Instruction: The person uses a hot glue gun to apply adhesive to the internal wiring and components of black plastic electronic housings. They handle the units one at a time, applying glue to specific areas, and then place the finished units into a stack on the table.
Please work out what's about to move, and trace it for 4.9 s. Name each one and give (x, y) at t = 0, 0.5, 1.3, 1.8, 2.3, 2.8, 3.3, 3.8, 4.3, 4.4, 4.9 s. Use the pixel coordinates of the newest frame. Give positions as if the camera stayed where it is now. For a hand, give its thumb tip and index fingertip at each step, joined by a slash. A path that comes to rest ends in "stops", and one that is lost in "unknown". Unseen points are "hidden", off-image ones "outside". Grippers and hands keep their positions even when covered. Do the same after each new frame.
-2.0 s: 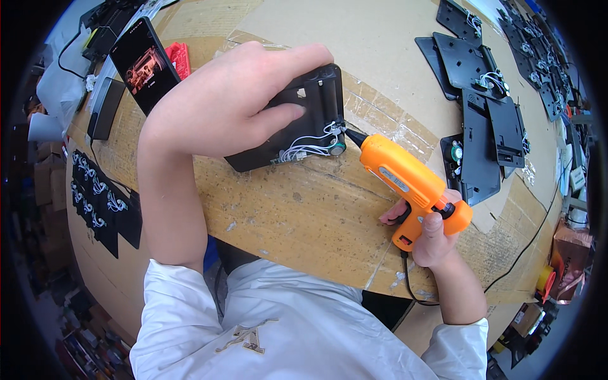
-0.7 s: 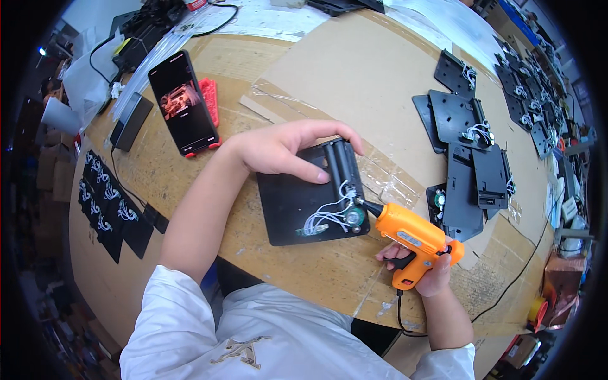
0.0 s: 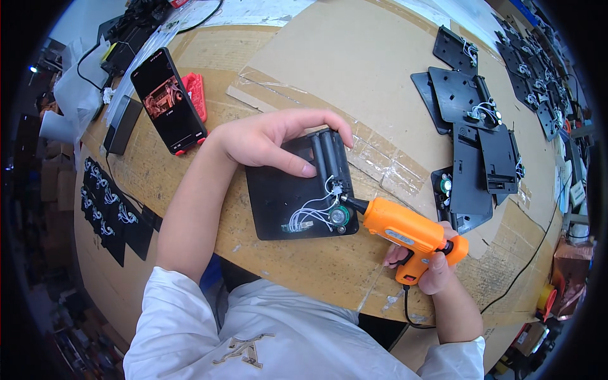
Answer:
orange hot glue gun: (409, 231) (410, 231) (422, 212) (411, 216) (419, 214) (430, 199) (420, 194) stops
black plastic housing with white wires: (300, 187) (302, 187) (312, 183) (308, 186) (305, 174) (289, 165) stops
translucent glue stick: hidden hidden hidden hidden hidden hidden hidden hidden (67, 159) (94, 169) (101, 169)
left hand: (313, 179)/(350, 143) (318, 177)/(354, 143) (327, 164)/(356, 135) (320, 165)/(350, 121) (318, 142)/(334, 88) (99, 90)/(99, 78) (123, 112)/(121, 113) (84, 119)/(86, 117) (122, 187)/(119, 171) (145, 197)/(135, 177) (163, 184)/(167, 180)
right hand: (435, 256)/(398, 247) (426, 261)/(400, 247) (451, 236)/(413, 232) (429, 246)/(406, 231) (442, 241)/(408, 231) (452, 220)/(415, 208) (427, 222)/(407, 199) (435, 220)/(417, 212) (429, 216)/(415, 207) stops

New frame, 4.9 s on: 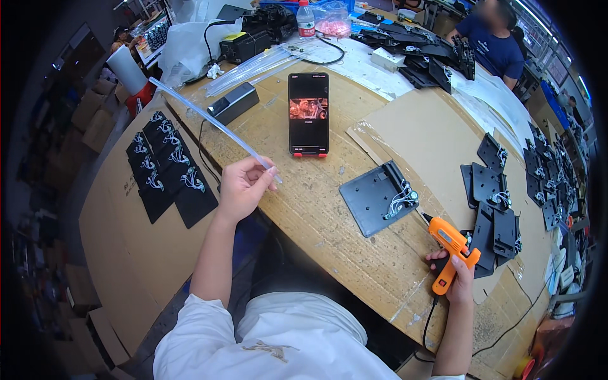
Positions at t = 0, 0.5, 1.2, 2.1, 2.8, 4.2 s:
orange hot glue gun: (450, 240) (456, 237) (448, 244) (443, 244) (447, 247) (463, 247)
black plastic housing with white wires: (377, 199) (377, 199) (377, 199) (377, 199) (377, 199) (398, 188)
translucent glue stick: (219, 124) (456, 259) (453, 333) (455, 334) (465, 332) (480, 322)
left hand: (273, 170)/(275, 169) (407, 225)/(419, 213) (434, 322)/(454, 311) (450, 331)/(453, 318) (455, 329)/(460, 313) (390, 191)/(388, 165)
right hand: (452, 258)/(444, 250) (456, 249)/(450, 238) (435, 258)/(440, 258) (430, 259)/(440, 257) (431, 261)/(442, 262) (453, 262)/(455, 249)

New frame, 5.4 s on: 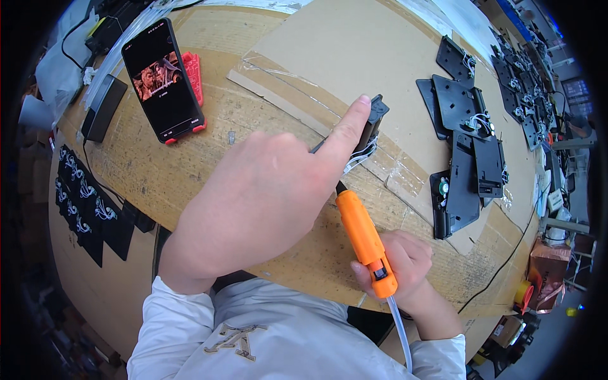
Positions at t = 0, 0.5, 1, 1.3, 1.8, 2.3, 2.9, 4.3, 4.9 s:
orange hot glue gun: (364, 237) (366, 236) (359, 232) (365, 216) (413, 193) (417, 185) (409, 193) (405, 196) (412, 197)
black plastic housing with white wires: (361, 138) (339, 143) (329, 142) (331, 142) (56, 304) (88, 288) (86, 294) stops
translucent glue stick: (402, 337) (405, 334) (401, 330) (415, 303) (458, 251) (464, 239) (461, 259) (460, 265) (466, 260)
left hand: (300, 171)/(351, 105) (297, 157)/(335, 88) (300, 150)/(323, 83) (305, 145)/(333, 74) (79, 272)/(63, 271) (111, 266)/(97, 262) (94, 272)/(92, 272) (86, 240)/(86, 243) (105, 373)/(106, 378)
right hand: (350, 262)/(374, 248) (354, 259)/(374, 250) (351, 259)/(372, 253) (364, 239)/(382, 244) (419, 213)/(414, 199) (425, 202)/(416, 190) (419, 216)/(414, 199) (414, 220)/(410, 204) (419, 220)/(410, 202)

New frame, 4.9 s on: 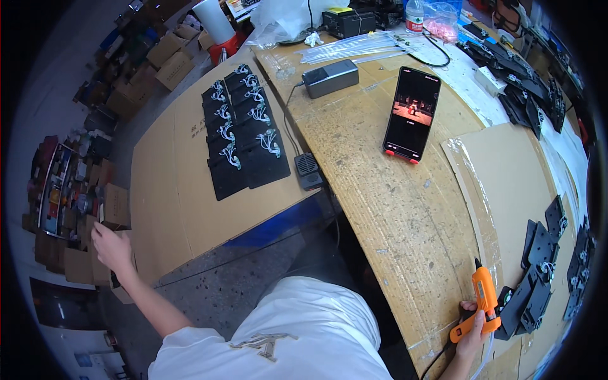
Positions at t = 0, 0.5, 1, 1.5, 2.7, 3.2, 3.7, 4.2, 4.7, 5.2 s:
translucent glue stick: (488, 358) (486, 358) (490, 355) hidden (488, 356) (487, 356) (485, 355) (483, 358) (481, 360) (477, 364)
left hand: (116, 228)/(111, 232) (247, 152)/(248, 146) (269, 137)/(278, 138) (273, 136)/(275, 136) (187, 149)/(182, 142) (79, 239)/(78, 243) (148, 277)/(145, 279) (318, 178)/(314, 170) (314, 171)/(313, 171) (127, 178)/(131, 191)

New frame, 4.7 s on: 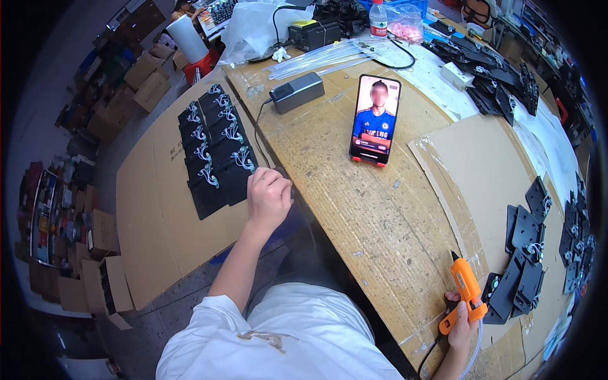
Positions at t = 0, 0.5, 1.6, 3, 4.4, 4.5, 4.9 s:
orange hot glue gun: (466, 284) (463, 288) (458, 285) (454, 287) (450, 283) (451, 283) (453, 279)
translucent glue stick: (477, 348) (473, 352) (460, 363) (457, 367) (449, 369) (448, 370) (445, 364)
left hand: (287, 184)/(285, 185) (113, 203)/(117, 216) unknown
right hand: (458, 304)/(464, 292) (454, 308)/(455, 298) (440, 299)/(439, 290) (442, 305)/(445, 299) (437, 301)/(443, 300) (438, 301)/(444, 300) (442, 294)/(445, 291)

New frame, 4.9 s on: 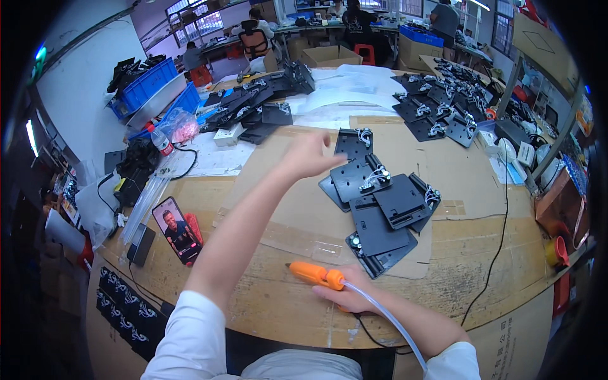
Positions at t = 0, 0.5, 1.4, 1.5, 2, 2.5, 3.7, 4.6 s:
orange hot glue gun: (313, 275) (325, 269) (360, 241) (356, 244) (355, 243) (347, 259) (346, 261) (332, 265)
translucent glue stick: (394, 321) (392, 289) (403, 256) (400, 260) (405, 273) (406, 292) (407, 297) (406, 305)
black plastic housing with white wires: (358, 178) (364, 161) (278, 208) (279, 210) (277, 215) (279, 225) (273, 227) (274, 229)
left hand: (336, 162)/(317, 152) (356, 185)/(346, 158) (281, 223)/(280, 213) (281, 225)/(281, 211) (278, 227)/(284, 228) (278, 238)/(285, 230) (278, 241)/(281, 232) (266, 238)/(270, 231)
right hand: (314, 292)/(322, 286) (329, 285)/(331, 285) (363, 253)/(351, 241) (363, 258)/(350, 243) (371, 252)/(352, 251) (366, 271)/(346, 279) (366, 274)/(344, 282) (339, 277)/(323, 275)

